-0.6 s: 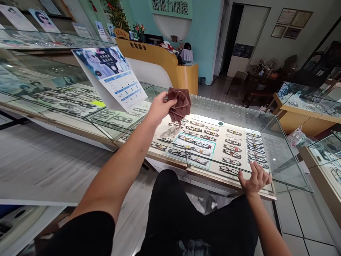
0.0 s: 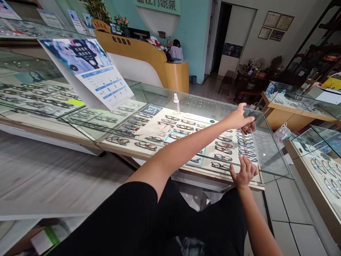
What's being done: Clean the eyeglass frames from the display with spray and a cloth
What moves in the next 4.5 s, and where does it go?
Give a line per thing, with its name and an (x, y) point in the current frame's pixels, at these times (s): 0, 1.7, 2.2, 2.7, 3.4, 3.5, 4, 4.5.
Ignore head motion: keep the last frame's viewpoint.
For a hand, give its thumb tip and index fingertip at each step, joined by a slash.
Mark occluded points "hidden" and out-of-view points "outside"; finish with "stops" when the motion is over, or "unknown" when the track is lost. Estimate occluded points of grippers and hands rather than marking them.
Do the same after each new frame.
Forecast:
blue and white tent sign: (90, 73) (90, 73) (90, 73) (90, 73) (90, 73) (90, 73) (90, 69) (36, 62)
right hand: (232, 163)/(239, 156) (234, 164)/(240, 157) (237, 171)/(241, 162) (233, 171)/(243, 161) (240, 162)/(250, 167) (241, 162)/(250, 168) (238, 163)/(253, 164) (237, 164)/(254, 162)

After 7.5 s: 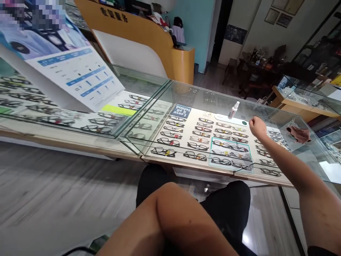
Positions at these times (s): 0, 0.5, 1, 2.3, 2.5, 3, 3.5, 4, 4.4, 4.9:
shallow white drawer with wooden front: (189, 168) (189, 168) (189, 168) (181, 168) (180, 173) (198, 176) stops
dark eyeglasses with yellow tag: (222, 144) (222, 144) (222, 144) (222, 144) (222, 144) (222, 144) (222, 144) (221, 146) (222, 148) (222, 151)

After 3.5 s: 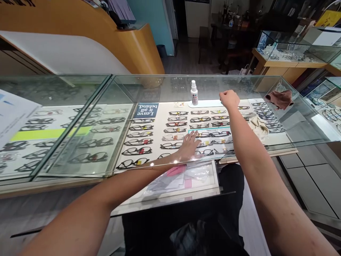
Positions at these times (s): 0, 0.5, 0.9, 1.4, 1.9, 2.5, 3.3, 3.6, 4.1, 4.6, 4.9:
black eyeglasses with red tag: (201, 145) (203, 145) (204, 145) (206, 147) (200, 151) (185, 188) (199, 136) stops
dark eyeglasses with yellow tag: (202, 134) (202, 136) (203, 139) (204, 141) (200, 147) (195, 178) (197, 123) (200, 124) stops
left hand: (204, 155)/(201, 142) (202, 153)/(200, 145) (201, 152)/(202, 146) (201, 152)/(202, 149) (198, 160)/(198, 155) (188, 189)/(191, 181) (194, 138)/(193, 132) (198, 135)/(196, 128) (199, 135)/(198, 125) (200, 138)/(197, 128) (199, 135)/(198, 126)

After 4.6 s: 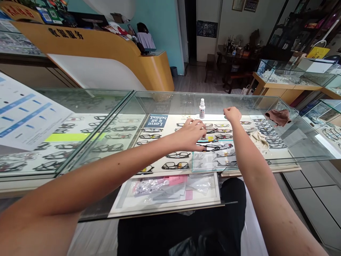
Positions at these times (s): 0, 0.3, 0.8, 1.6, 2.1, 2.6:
small white spray bottle: (202, 109) (202, 109) (202, 109) (202, 109) (184, 108) (138, 114)
dark eyeglasses with yellow tag: (206, 139) (206, 138) (204, 130) stops
left hand: (204, 148)/(202, 139) (204, 146)/(203, 138) (202, 141)/(201, 142) (208, 121)/(207, 108) (191, 116)/(188, 105) (149, 121)/(142, 111)

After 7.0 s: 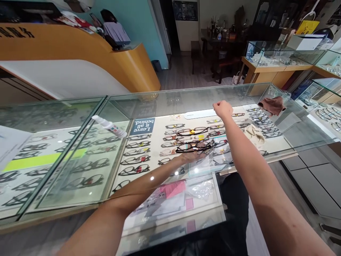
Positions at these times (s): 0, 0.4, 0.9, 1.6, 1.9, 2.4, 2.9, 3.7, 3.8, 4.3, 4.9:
black oval eyeglasses with yellow tag: (205, 149) (204, 179) (198, 215) (192, 115) (195, 116) stops
thin dark eyeglasses with red tag: (207, 144) (207, 172) (191, 222) (193, 109) (196, 113) (196, 113) (196, 113) (196, 109) stops
left hand: (204, 153)/(203, 149) (204, 180)/(202, 176) (187, 221)/(189, 211) (189, 121)/(187, 116) (192, 122)/(190, 117) (193, 125)/(192, 116) (191, 124)/(192, 116) (195, 119)/(193, 118) (196, 121)/(194, 120) (196, 125)/(193, 125) (193, 114)/(194, 116)

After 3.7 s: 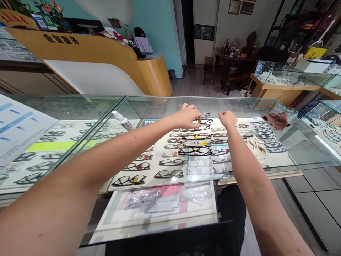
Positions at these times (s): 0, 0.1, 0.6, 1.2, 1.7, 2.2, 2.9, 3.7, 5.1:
thick black eyeglasses: (169, 174) (169, 174) (169, 174) (169, 174) (169, 174) (169, 174) (169, 174) (169, 174) (174, 217)
left hand: (200, 125)/(198, 124) (200, 127)/(198, 126) (200, 130)/(198, 130) (198, 120)/(199, 122) (197, 118)/(200, 115) (198, 120)/(201, 118) (185, 193)/(181, 197) (173, 173)/(172, 171) (167, 220)/(170, 218)

